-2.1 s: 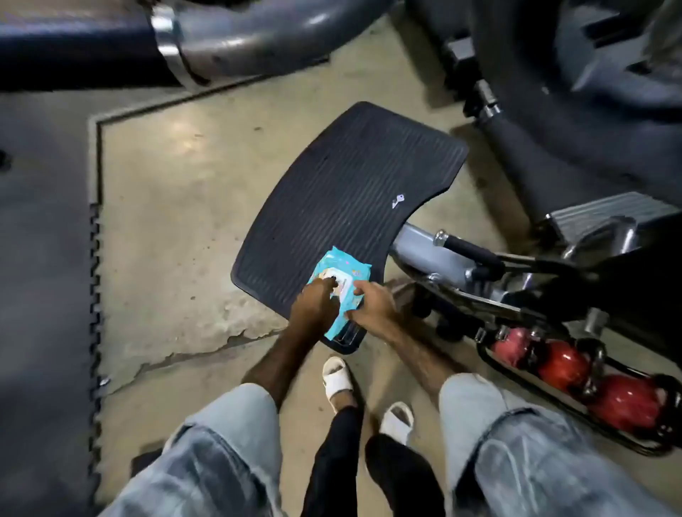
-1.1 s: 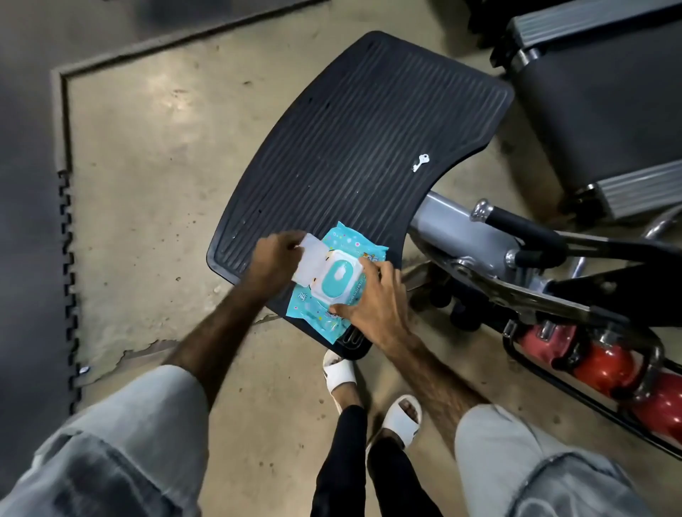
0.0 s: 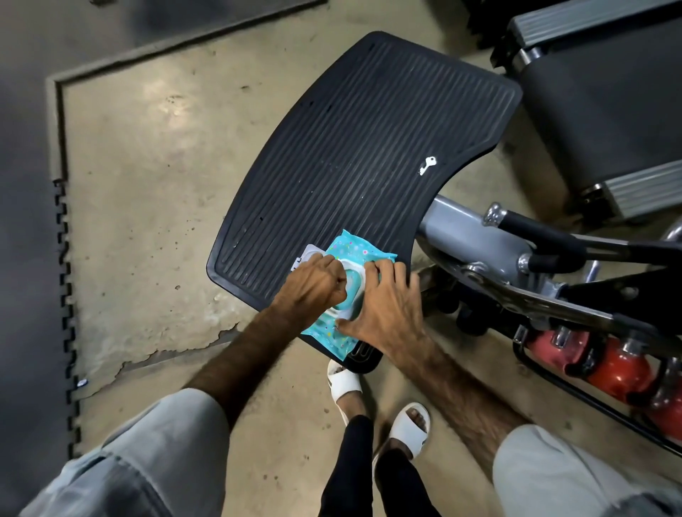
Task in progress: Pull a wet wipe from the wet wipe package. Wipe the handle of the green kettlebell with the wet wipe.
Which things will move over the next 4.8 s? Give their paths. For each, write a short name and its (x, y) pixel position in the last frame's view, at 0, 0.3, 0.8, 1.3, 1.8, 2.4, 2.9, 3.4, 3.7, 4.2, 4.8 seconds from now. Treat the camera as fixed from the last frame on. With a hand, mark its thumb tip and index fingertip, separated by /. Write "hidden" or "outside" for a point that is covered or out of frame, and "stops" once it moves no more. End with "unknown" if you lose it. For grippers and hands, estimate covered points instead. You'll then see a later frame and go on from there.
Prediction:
white wet wipe: hidden hidden hidden hidden (332, 279) (363, 349) hidden hidden hidden hidden hidden
left hand: (336, 282)/(332, 283) (344, 283)/(339, 275) (343, 287)/(338, 287) (350, 281)/(343, 278) (300, 255)/(308, 261) (338, 303)/(360, 304) unknown
right hand: (335, 323)/(370, 271) (335, 322)/(370, 270) (333, 322)/(369, 265) (334, 320)/(370, 267) (337, 322)/(369, 266) (398, 340)/(385, 309) unknown

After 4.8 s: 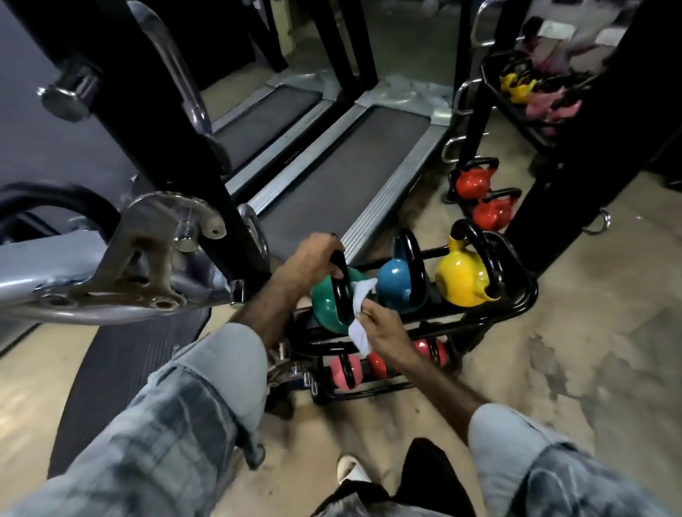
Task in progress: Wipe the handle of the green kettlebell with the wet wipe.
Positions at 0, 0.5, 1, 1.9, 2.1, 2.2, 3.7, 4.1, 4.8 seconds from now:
white wet wipe: (361, 314) (356, 305) (349, 285) (338, 294) (341, 317) (335, 310) (347, 322) (337, 289) (332, 260)
left hand: (338, 279)/(339, 257) (338, 278)/(342, 253) (340, 275)/(336, 245) (333, 267)/(335, 243) (335, 265)/(336, 246) (340, 261)/(337, 247) (335, 259)/(334, 242) (329, 263)/(326, 247) (344, 301)/(338, 281)
right hand: (360, 314)/(366, 324) (358, 317)/(356, 288) (351, 282)/(346, 299) (347, 304)/(333, 289) (359, 328)/(346, 332) (354, 315)/(344, 317) (347, 306)/(337, 302) (348, 294)/(341, 275) (344, 257)/(336, 263)

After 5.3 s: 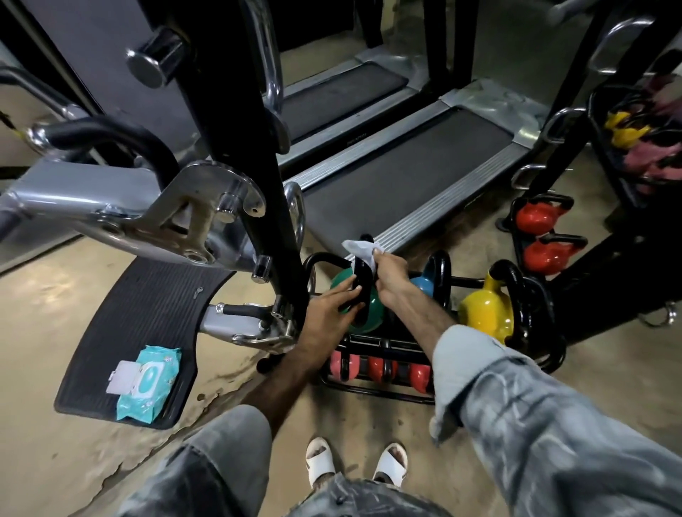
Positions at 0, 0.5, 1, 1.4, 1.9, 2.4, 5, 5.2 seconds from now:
white wet wipe: (362, 254) (353, 253) (350, 256) (351, 256) (353, 255) (370, 235) (351, 241) (355, 244)
right hand: (370, 253)/(358, 254) (363, 248)/(357, 238) (358, 245)/(357, 249) unknown

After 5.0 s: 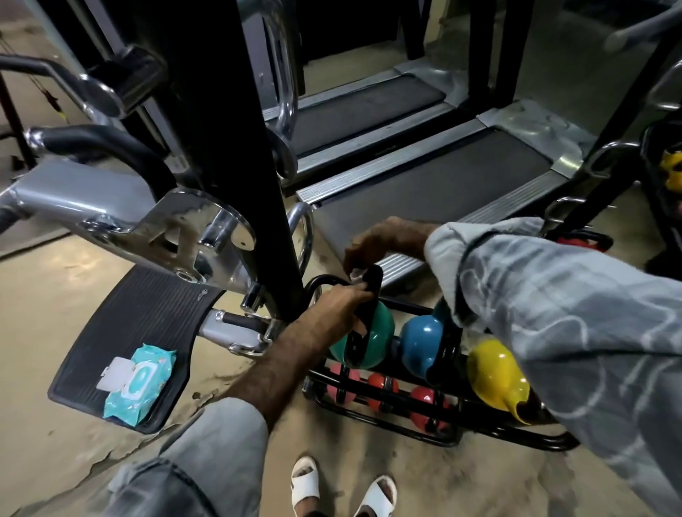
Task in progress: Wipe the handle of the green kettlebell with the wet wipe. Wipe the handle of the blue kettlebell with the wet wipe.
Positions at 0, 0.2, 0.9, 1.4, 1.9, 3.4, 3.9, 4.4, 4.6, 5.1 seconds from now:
white wet wipe: (357, 274) (361, 279) (411, 319) (448, 380) (446, 377) (419, 373) (428, 369) (437, 366) (471, 364) (456, 363)
left hand: (360, 326)/(373, 294) (361, 330)/(376, 296) (366, 321)/(379, 297) (451, 348)/(461, 327) (444, 339)/(460, 331) (448, 335)/(461, 326) (450, 334)/(462, 327) (451, 329)/(463, 322) (452, 331)/(462, 324) (449, 326)/(462, 324)
right hand: (373, 252)/(366, 249) (377, 264)/(368, 265) (419, 323)/(421, 310) (453, 391)/(449, 386) (450, 384)/(445, 373) (437, 389)/(429, 382) unknown

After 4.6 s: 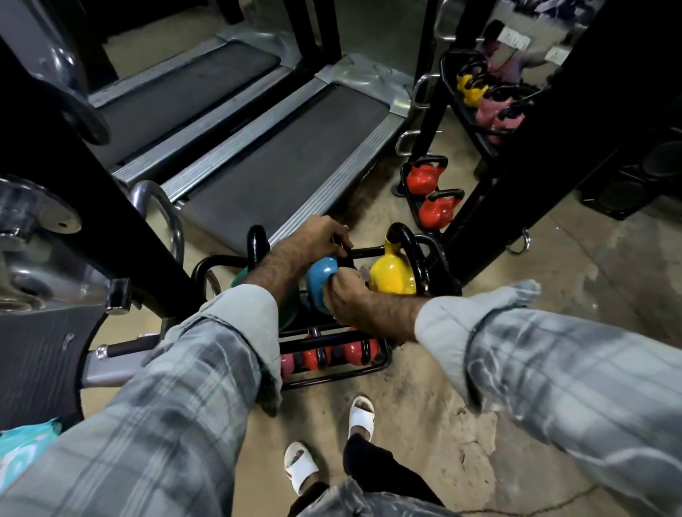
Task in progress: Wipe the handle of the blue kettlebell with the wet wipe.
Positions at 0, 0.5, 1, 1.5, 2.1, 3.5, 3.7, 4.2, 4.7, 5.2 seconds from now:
white wet wipe: (363, 275) (353, 280) (353, 272) (360, 259) (356, 254) (355, 253) (341, 241) (330, 240) (330, 258) (346, 231)
left hand: (343, 256)/(348, 248) (339, 254)/(349, 248) (340, 256)/(344, 234) (345, 286)/(344, 266) (354, 292)/(346, 278) (356, 291)/(344, 259) (356, 291)/(342, 258) (356, 290)/(343, 266) (356, 289)/(341, 266) (351, 266)/(343, 256)
right hand: (342, 294)/(336, 293) (351, 300)/(349, 274) (352, 265)/(344, 279) (359, 262)/(356, 258) (352, 257)/(351, 248) (354, 250)/(353, 244) (342, 241)/(334, 235) (343, 222)/(323, 223) (349, 256)/(341, 253) (348, 233)/(343, 226)

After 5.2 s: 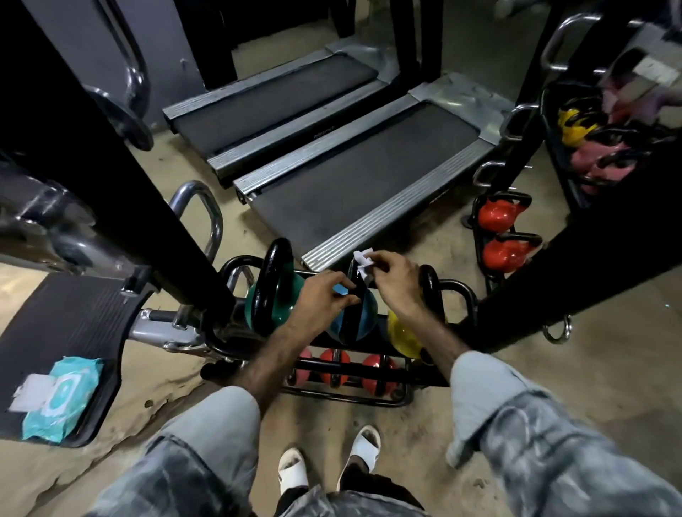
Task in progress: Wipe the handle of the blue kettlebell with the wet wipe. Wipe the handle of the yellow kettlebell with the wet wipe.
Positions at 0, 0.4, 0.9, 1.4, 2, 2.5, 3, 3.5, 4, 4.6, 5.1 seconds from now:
white wet wipe: (363, 263) (372, 267) (376, 262) (347, 265) (347, 254) (347, 244) (464, 328) (441, 367) (432, 370) (427, 366) (440, 339)
left hand: (357, 301)/(353, 288) (356, 304)/(358, 270) (353, 303)/(358, 270) (365, 301)/(360, 268) (366, 299)/(359, 270) (364, 302)/(359, 269) (412, 303)/(427, 291) (438, 325)/(440, 304) (441, 326)/(445, 302) stops
right hand: (365, 265)/(363, 258) (369, 272)/(368, 266) (371, 287)/(371, 273) (368, 257)/(355, 258) (363, 240)/(354, 235) (377, 246)/(360, 244) (468, 339)/(470, 318) (442, 379)/(448, 356) (442, 366)/(446, 346) (432, 361)/(446, 345) (444, 342)/(442, 331)

